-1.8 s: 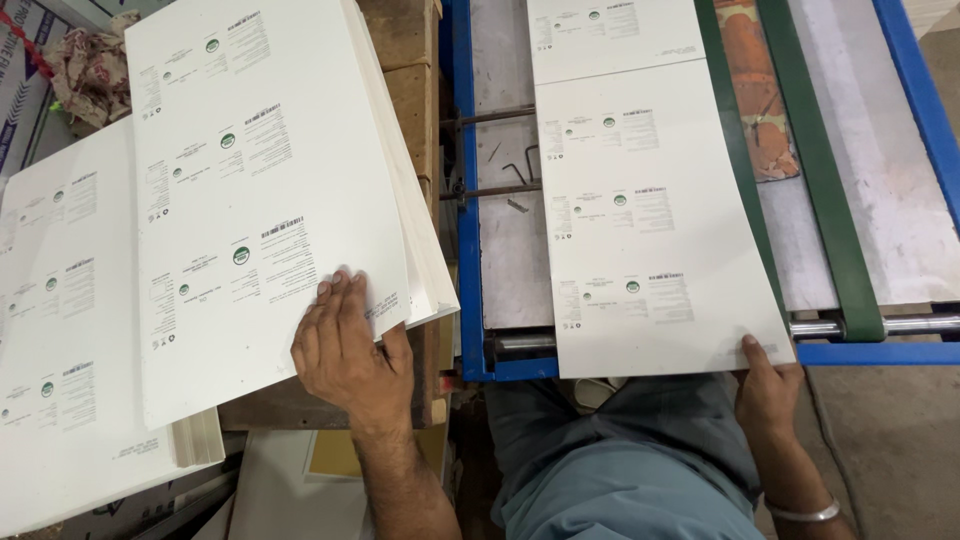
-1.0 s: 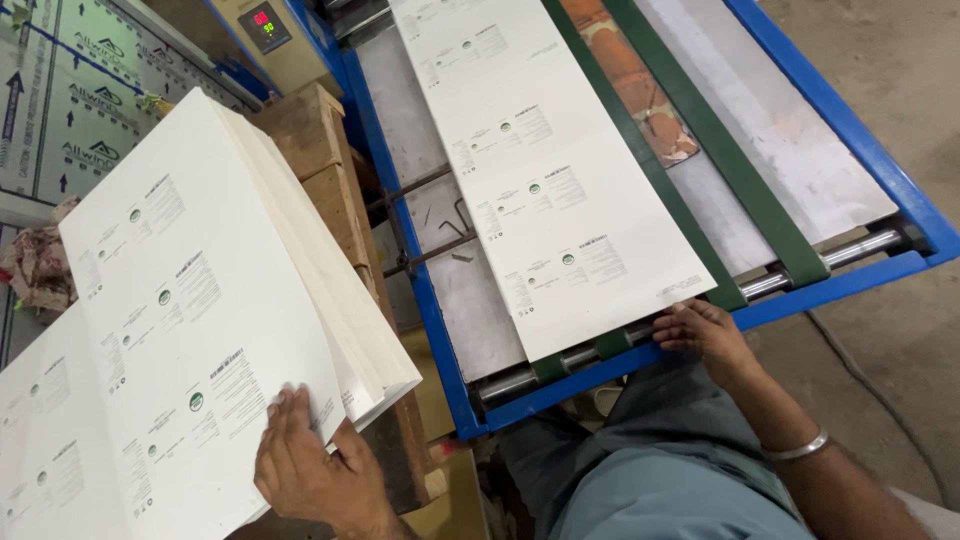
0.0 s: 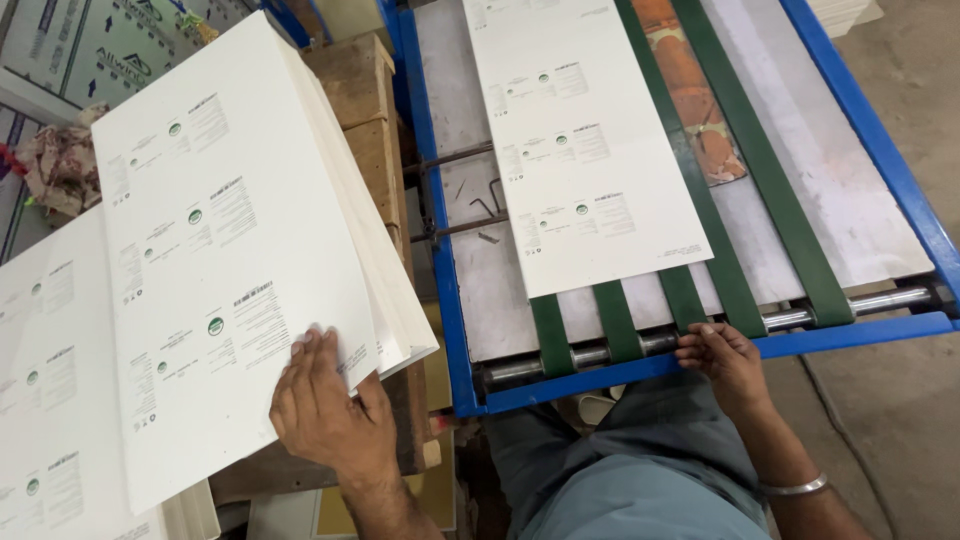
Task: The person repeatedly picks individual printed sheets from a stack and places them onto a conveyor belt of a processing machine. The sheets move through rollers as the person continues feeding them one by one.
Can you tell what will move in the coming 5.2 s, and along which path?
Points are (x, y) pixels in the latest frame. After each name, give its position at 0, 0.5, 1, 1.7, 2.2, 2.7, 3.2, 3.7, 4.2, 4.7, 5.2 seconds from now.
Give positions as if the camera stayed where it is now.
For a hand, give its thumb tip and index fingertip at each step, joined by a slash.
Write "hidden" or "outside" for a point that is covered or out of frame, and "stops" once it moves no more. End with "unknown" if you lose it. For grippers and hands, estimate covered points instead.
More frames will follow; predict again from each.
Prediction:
white printed sheet: (225, 240) (225, 239) (226, 246) (234, 255) (231, 256) (365, 236) (592, 173) (625, 217) (610, 241) (588, 206) (590, 97)
white printed sheet: hidden hidden hidden hidden hidden (162, 253) (162, 253) (231, 243) stops
left hand: (362, 356)/(330, 334) (366, 354)/(330, 334) (338, 384)/(309, 343) (353, 402)/(325, 361) (343, 415)/(315, 364) (529, 395)/(495, 338) (405, 385)/(348, 344) (384, 373)/(346, 344) (383, 355)/(347, 343) stops
right hand: (702, 313)/(684, 314) (702, 312)/(684, 314) (701, 309)/(683, 310) (696, 306)/(678, 308) (676, 309)/(659, 309) (525, 366)/(501, 331) (671, 259)/(671, 250) (723, 283)/(729, 266) (720, 324)/(725, 308) (697, 274)/(699, 266) (693, 313)/(679, 304)

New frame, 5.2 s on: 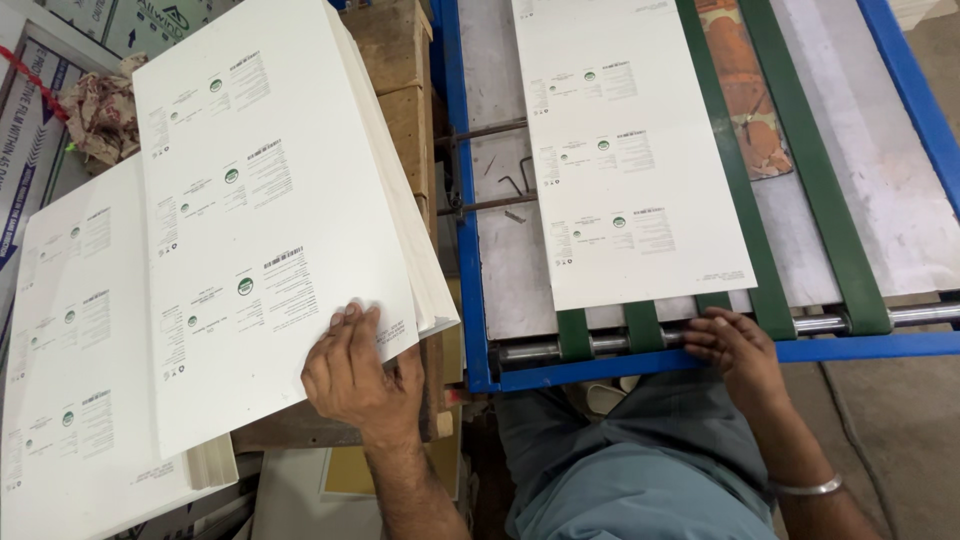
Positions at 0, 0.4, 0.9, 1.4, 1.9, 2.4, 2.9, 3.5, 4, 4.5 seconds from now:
white printed sheet: (262, 199) (263, 199) (265, 198) (264, 198) (265, 198) (261, 197) (380, 208) (633, 155) (655, 239) (644, 220)
white printed sheet: hidden hidden hidden hidden hidden hidden (196, 234) (196, 234) (262, 199) (264, 197)
left hand: (405, 323)/(373, 312) (400, 323)/(369, 311) (403, 325)/(367, 309) (405, 328)/(368, 308) (399, 337)/(353, 310) (356, 344)/(335, 307) (537, 353)/(512, 299) (402, 329)/(359, 296) (390, 333)/(354, 310) (400, 335)/(360, 310)
right hand: (716, 310)/(703, 300) (712, 322)/(698, 313) (707, 320)/(691, 312) (704, 317)/(688, 311) (705, 317)/(691, 310) (661, 305)/(646, 299) (579, 315)/(553, 294) (740, 258)/(744, 233) (767, 349)/(769, 325) (765, 324)/(767, 299)

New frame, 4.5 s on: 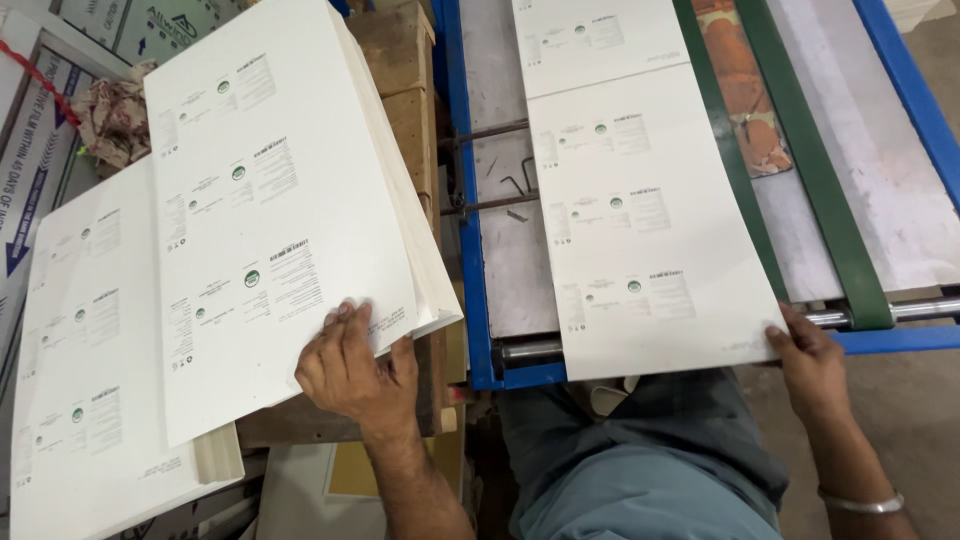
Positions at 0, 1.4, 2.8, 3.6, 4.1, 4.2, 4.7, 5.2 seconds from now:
white printed sheet: (645, 218) (629, 147) (607, 65) stops
white printed sheet: (271, 195) (272, 195) (274, 201) (278, 210) (431, 190) (483, 175) (656, 153) (651, 162)
white printed sheet: hidden hidden hidden hidden (229, 243) (229, 243) (277, 197) (270, 194)
left hand: (404, 332)/(365, 308) (411, 327)/(369, 304) (377, 341)/(356, 317) (396, 328)/(377, 300) (607, 409)/(572, 348) (558, 392)/(513, 337) (421, 337)/(388, 299) (357, 293)/(342, 279)
right hand: (768, 322)/(770, 298) (640, 264)/(660, 226) (667, 264)/(671, 240) (642, 286)/(627, 262) (654, 260)/(639, 241) (692, 241)/(681, 221) (771, 233)/(780, 214) (761, 253)/(763, 239)

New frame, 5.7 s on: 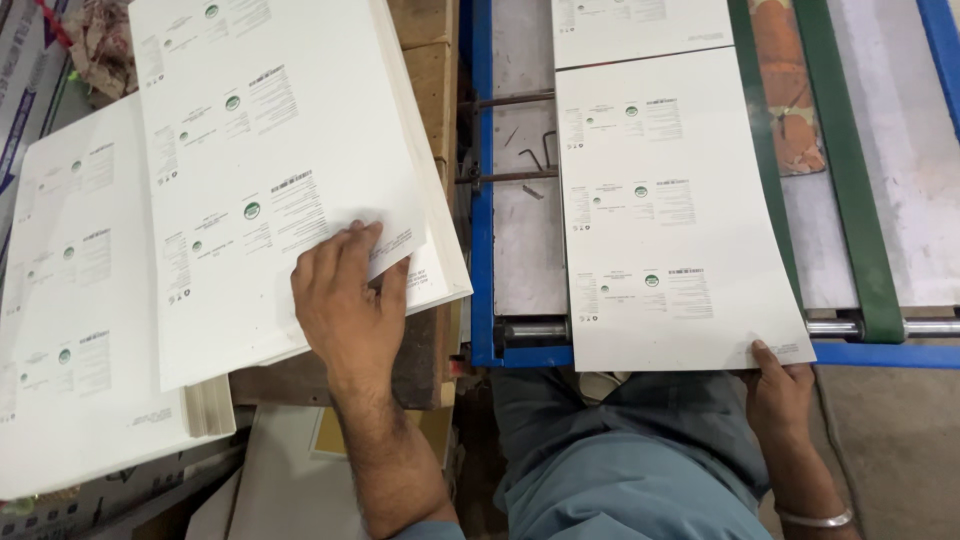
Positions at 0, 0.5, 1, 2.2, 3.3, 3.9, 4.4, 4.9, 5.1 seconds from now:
white printed sheet: (670, 206) (668, 177) (667, 151) (641, 19) stops
white printed sheet: (267, 132) (268, 132) (267, 129) (272, 141) (517, 146) (686, 159) (680, 173) (679, 191) (680, 206)
white printed sheet: hidden hidden hidden hidden (261, 163) (281, 143) (262, 136) (265, 119) (264, 120)
left hand: (402, 259)/(373, 229) (400, 256)/(369, 229) (395, 260)/(365, 229) (367, 275)/(348, 246) (543, 353)/(497, 295) (426, 299)/(390, 262) (342, 265)/(324, 222) (383, 246)/(361, 200) (382, 248)/(357, 201)
right hand: (758, 337)/(755, 318) (744, 294)/(737, 287) (732, 281)/(715, 278) (727, 304)/(711, 297) (700, 255)/(699, 233) (793, 265)/(802, 245) (788, 278)/(788, 260) (774, 311)/(777, 291) (765, 340)/(763, 323)

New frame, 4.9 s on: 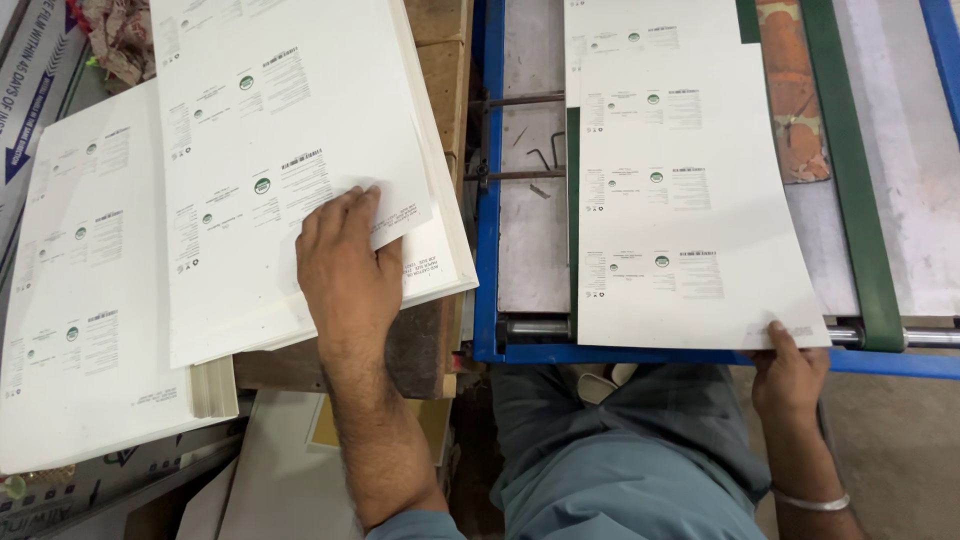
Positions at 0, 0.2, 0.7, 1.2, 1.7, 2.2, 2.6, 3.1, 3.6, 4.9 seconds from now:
white printed sheet: (686, 192) (686, 206) (682, 218) (681, 184) (664, 132) stops
white printed sheet: (281, 108) (280, 109) (278, 109) (279, 109) (279, 111) (283, 112) (292, 125) (404, 183) (591, 130) (680, 167)
white printed sheet: hidden hidden hidden hidden hidden hidden hidden (239, 239) (239, 239) (268, 120)
left hand: (390, 238)/(370, 192) (389, 241)/(366, 193) (381, 243)/(359, 194) (381, 243)/(357, 192) (380, 245)/(355, 194) (378, 239)/(359, 202) (396, 235)/(370, 186) (603, 255)/(577, 198) (542, 266)/(485, 205) (388, 227)/(368, 183)
right hand: (775, 319)/(778, 299) (765, 347)/(763, 331) (753, 360)/(746, 350) (748, 309)/(741, 297) (729, 313)/(711, 306) (720, 320)/(705, 312) (736, 311)/(721, 305) (699, 254)/(666, 238) (781, 221)/(755, 186) (785, 298)/(799, 278)

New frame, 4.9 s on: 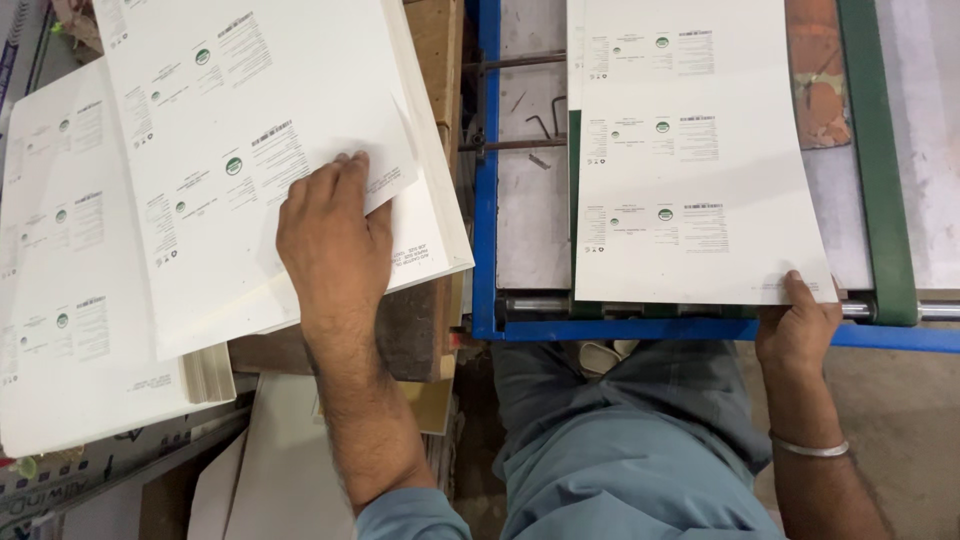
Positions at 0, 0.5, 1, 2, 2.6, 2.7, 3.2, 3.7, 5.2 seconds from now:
white printed sheet: (690, 138) (697, 138) (679, 162) (669, 163) (671, 102) stops
white printed sheet: (247, 90) (246, 85) (251, 89) (252, 86) (253, 87) (254, 88) (252, 92) (270, 123) (277, 144)
left hand: (381, 203)/(357, 157) (382, 204)/(356, 159) (387, 203)/(360, 157) (390, 200)/(363, 154) (392, 201)/(367, 153) (392, 200)/(367, 153) (385, 200)/(358, 159) (442, 268)/(392, 224) (408, 292)/(392, 254)
right hand: (793, 269)/(810, 247) (788, 268)/(806, 244) (778, 300)/(781, 280) (778, 274)/(773, 262) (769, 268)/(755, 260) (770, 275)/(757, 265) (762, 288)/(751, 279) stops

